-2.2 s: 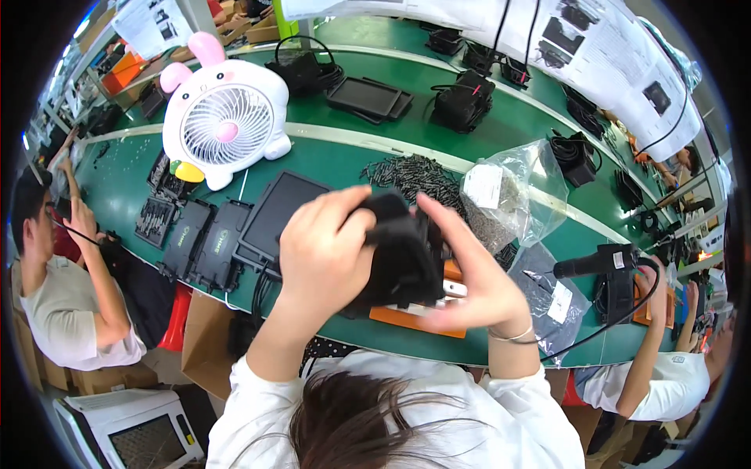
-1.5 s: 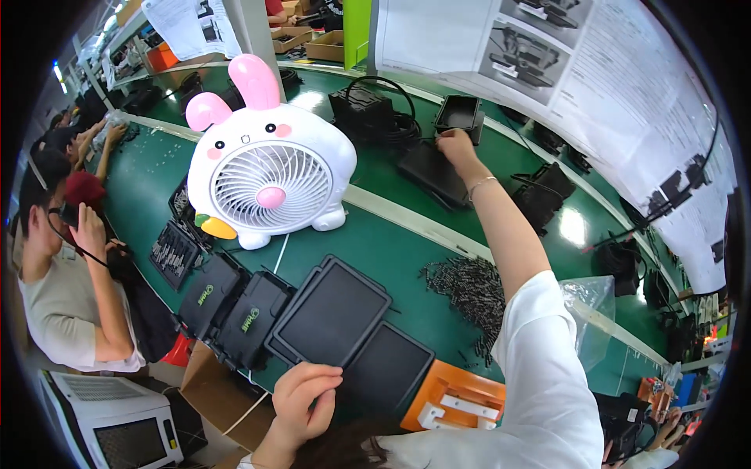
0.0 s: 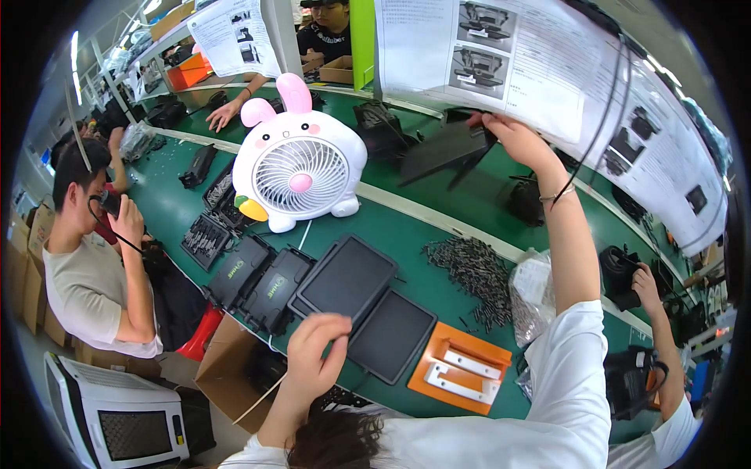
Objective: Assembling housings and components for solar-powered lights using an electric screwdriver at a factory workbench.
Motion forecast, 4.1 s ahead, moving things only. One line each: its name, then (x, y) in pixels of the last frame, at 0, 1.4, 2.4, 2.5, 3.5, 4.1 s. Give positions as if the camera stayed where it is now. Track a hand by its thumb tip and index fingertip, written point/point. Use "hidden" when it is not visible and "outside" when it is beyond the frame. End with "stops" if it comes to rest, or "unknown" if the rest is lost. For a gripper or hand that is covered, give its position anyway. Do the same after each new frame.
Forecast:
black solar panel with cable: (446, 150) (404, 317) (534, 356) (526, 349) (505, 358) (482, 362)
black housing with green logo: (276, 290) (276, 290) (276, 290) (277, 286) (507, 387) (488, 388)
left hand: (343, 339)/(346, 329) (391, 385)/(401, 398) (250, 327)/(258, 307) (248, 328)/(256, 310) (486, 354)/(496, 332) (471, 360)/(476, 358)
right hand: (484, 118)/(475, 124) (409, 302)/(414, 268) (556, 368)/(568, 353) (553, 364)/(566, 347) (533, 400)/(548, 374) (510, 404)/(517, 372)

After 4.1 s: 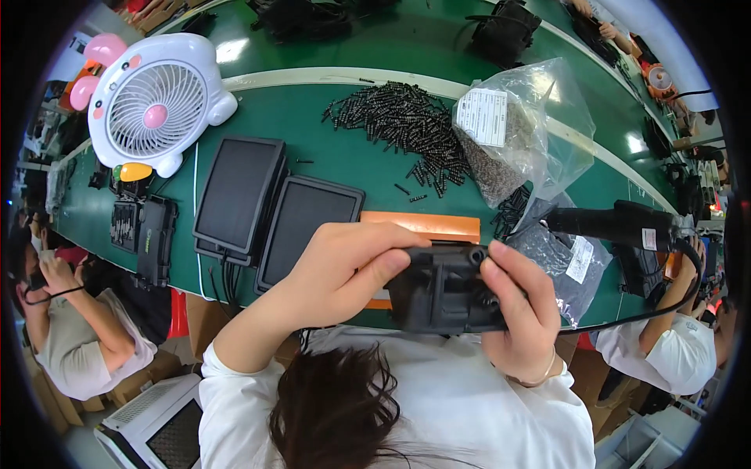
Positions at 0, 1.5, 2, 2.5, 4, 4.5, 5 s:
black solar panel with cable: (440, 244) hidden hidden (468, 250) (459, 235) (449, 222) (506, 282)
black housing with green logo: (446, 291) hidden (473, 303) (459, 291) (470, 279) (451, 262) (496, 364)
black electric screwdriver: (610, 224) (610, 224) (610, 224) (685, 359) (670, 241) (652, 258) (640, 257)
left hand: (403, 255)/(418, 246) (441, 298)/(455, 283) (456, 271)/(498, 230) (452, 257)/(474, 191) (469, 239)/(473, 209) (420, 290)/(411, 256) (456, 331)/(475, 326)
right hand: (490, 303)/(483, 261) (480, 304)/(476, 270) (609, 234)/(655, 245) unknown

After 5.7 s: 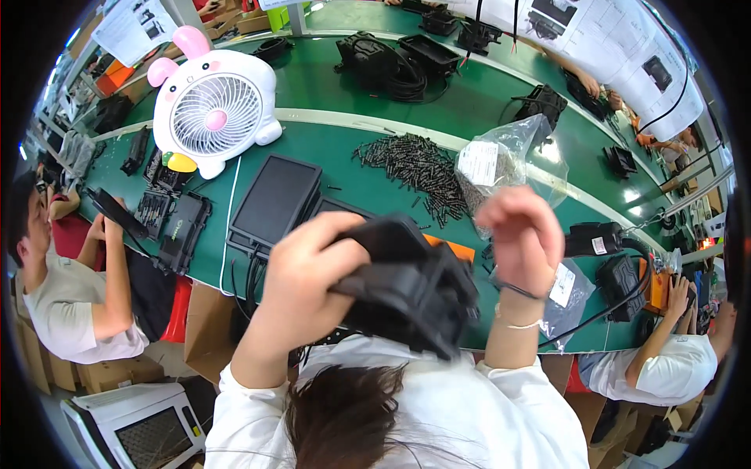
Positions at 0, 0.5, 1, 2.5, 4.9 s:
black solar panel with cable: (381, 238) (387, 244) (409, 207) hidden hidden
black solar panel with cable: (338, 210) (338, 210) hidden (405, 232) (450, 237)
black housing with green logo: (405, 299) (404, 295) (414, 258) hidden hidden
black housing with green logo: (183, 232) (183, 232) (183, 232) (183, 232) (423, 318)
left hand: (357, 279)/(361, 259) (363, 276)/(363, 260) (388, 240)/(389, 196) (179, 270)/(177, 251) (432, 216)/(450, 206)
right hand: (517, 229)/(501, 204) (509, 242)/(495, 228) (439, 269)/(449, 203) (454, 232)/(469, 197) (465, 298)/(466, 255)

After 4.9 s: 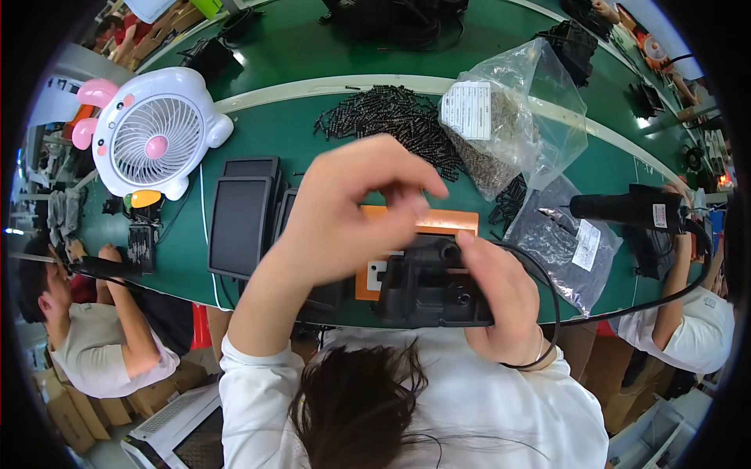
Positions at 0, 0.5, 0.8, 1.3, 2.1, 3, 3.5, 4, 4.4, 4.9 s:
black solar panel with cable: (432, 239) (431, 231) (431, 227) (458, 226) (471, 209) (441, 202) (516, 276) (461, 326) (343, 227) (376, 224)
black housing with green logo: (434, 287) (456, 277) (430, 257) (467, 259) (489, 244) (458, 220) (478, 331) (464, 348) (398, 242) (380, 242)
black electric screwdriver: (628, 210) (628, 210) (607, 181) (640, 232) (643, 312) (646, 246) (644, 208) (644, 208) (600, 202) (610, 275)
left hand: (410, 201)/(431, 184) (431, 279)/(468, 244) (425, 261)/(450, 186) (436, 256)/(454, 192) (449, 246)/(456, 190) (413, 274)/(405, 242) (431, 339)/(447, 338) (419, 387)/(419, 386) (380, 276)/(375, 269) (418, 263)/(416, 257)
right hand: (467, 292)/(459, 252) (627, 317)/(654, 262) (599, 160)/(636, 166) unknown

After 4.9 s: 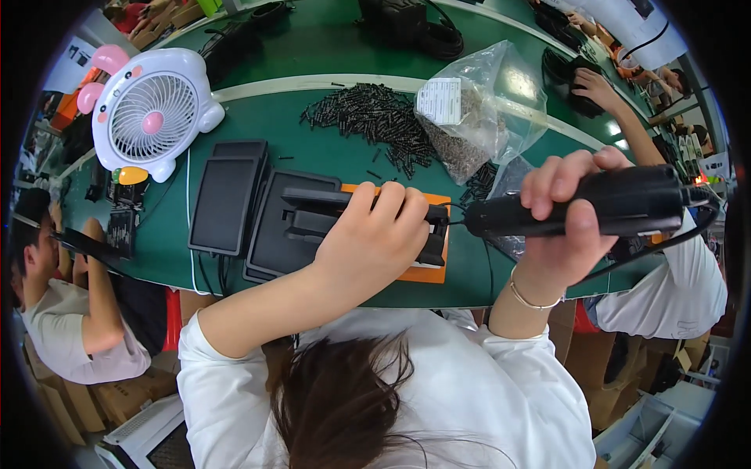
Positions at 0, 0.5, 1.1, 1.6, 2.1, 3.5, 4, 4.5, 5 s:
black solar panel with cable: (358, 203) (360, 206) (361, 201) (372, 187) (494, 261) (291, 16) hidden hidden hidden
black housing with green logo: (358, 234) (361, 237) (361, 233) (413, 243) (438, 393) hidden hidden hidden hidden
black electric screwdriver: (575, 205) (567, 216) (562, 218) (620, 206) (583, 175) stops
left hand: (398, 232)/(396, 225) (401, 234)/(399, 226) (401, 229)/(396, 223) (376, 243)/(387, 221) (385, 347)/(393, 349) (288, 381)/(278, 379) (300, 348)/(300, 350) (289, 326)/(295, 336) (276, 329)/(285, 339)
right hand: (581, 209)/(610, 144) (553, 228)/(599, 158) (561, 177)/(589, 166) (633, 221)/(653, 225) (508, 179)/(475, 189) (278, 45)/(272, 57) (168, 242)/(163, 220) (179, 247)/(150, 227) (168, 245)/(149, 212)

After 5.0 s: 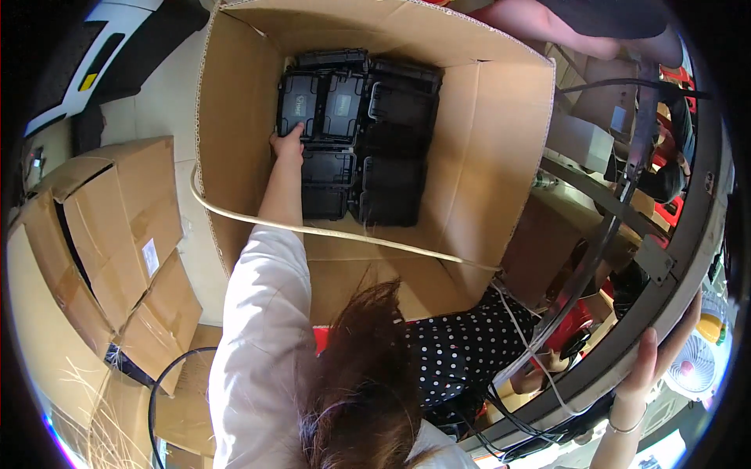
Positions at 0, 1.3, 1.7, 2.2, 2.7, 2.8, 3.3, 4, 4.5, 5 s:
stack of black housings with green logos: (317, 106) (358, 110) (347, 155) (287, 283) (526, 236) (607, 178) (571, 177) (608, 178) (632, 230) (632, 230)
left hand: (300, 125)/(279, 132) (359, 117)/(321, 103) (342, 153)/(312, 145) (282, 297)/(255, 240) unknown
right hand: (655, 332)/(692, 281) (655, 340)/(693, 294) (652, 321)/(698, 277) (638, 236)/(691, 220) (655, 446)/(685, 377) (646, 415)/(673, 370) (569, 402)/(610, 380) (616, 358)/(631, 346) (581, 432)/(596, 426) (521, 435)/(526, 438)

